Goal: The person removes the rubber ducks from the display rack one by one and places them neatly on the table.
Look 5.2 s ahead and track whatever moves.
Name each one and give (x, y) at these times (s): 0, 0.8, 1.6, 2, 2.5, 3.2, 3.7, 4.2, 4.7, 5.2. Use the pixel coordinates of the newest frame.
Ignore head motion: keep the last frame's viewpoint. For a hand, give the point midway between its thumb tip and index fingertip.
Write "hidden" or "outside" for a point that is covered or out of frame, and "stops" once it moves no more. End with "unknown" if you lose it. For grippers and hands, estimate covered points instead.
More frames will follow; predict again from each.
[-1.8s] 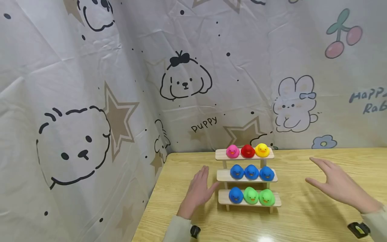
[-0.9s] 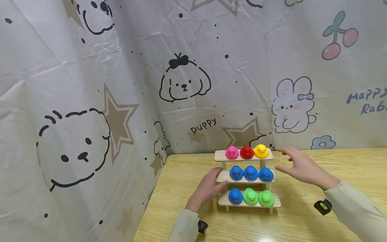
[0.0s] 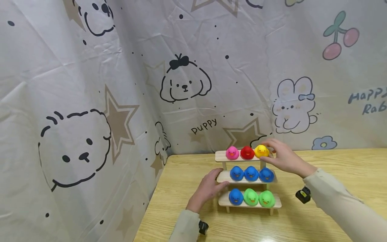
yellow rubber duck: (262, 151) (271, 151) (307, 156) (322, 167) (331, 175) (320, 179) (314, 180) stops
right hand: (257, 151) (266, 150) (300, 156) (315, 165) (324, 173) (313, 177) (308, 179) (306, 180) (305, 177) (284, 175)

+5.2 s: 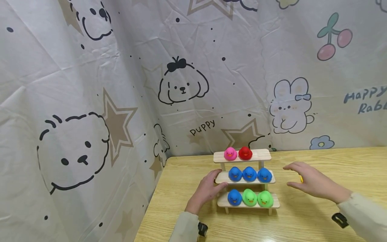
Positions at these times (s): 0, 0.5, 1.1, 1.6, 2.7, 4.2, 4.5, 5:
blue rubber duck: (265, 175) (265, 175) (264, 176) (266, 175) (300, 173) (329, 179) stops
right hand: (282, 175) (263, 174) (259, 175) (259, 175) (292, 172) (322, 177) stops

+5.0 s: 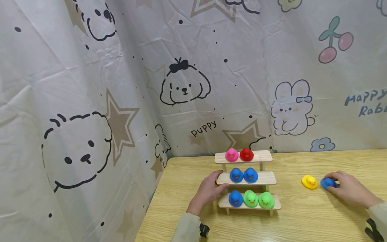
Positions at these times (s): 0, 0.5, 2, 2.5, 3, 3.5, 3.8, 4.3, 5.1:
right hand: (321, 181) (318, 180) (319, 180) (321, 181) (322, 181) (322, 180) (318, 178) (297, 181) (264, 200)

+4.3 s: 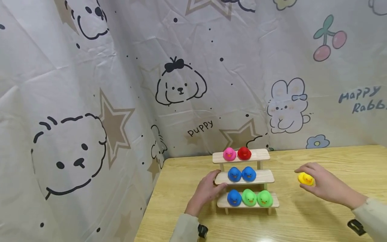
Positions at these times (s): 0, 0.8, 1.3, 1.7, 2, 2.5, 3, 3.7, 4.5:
green rubber duck: (265, 198) (265, 198) (265, 199) (265, 199) (268, 199) (284, 190) (311, 175) (337, 171) (342, 176)
right hand: (294, 178) (262, 198) (258, 200) (260, 199) (263, 198) (281, 188) (307, 176) (332, 171) (338, 174)

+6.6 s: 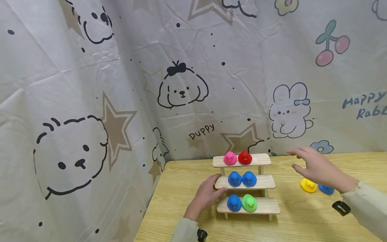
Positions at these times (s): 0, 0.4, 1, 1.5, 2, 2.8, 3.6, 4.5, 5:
red rubber duck: (245, 158) (245, 158) (245, 158) (245, 158) (245, 158) (253, 157) (285, 159) (310, 179) (319, 190)
right hand: (286, 159) (259, 160) (243, 157) (241, 158) (240, 158) (248, 157) (280, 160) (305, 180) (312, 190)

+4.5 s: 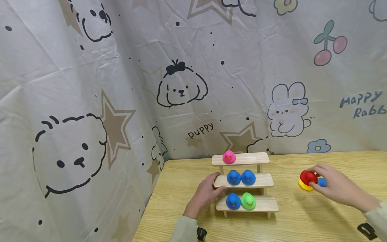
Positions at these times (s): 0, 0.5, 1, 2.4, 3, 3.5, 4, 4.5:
red rubber duck: (308, 177) (317, 188) (317, 195) (316, 200) stops
right hand: (303, 178) (310, 188) (311, 196) (311, 201) (311, 202) (308, 194) (296, 184) (282, 176)

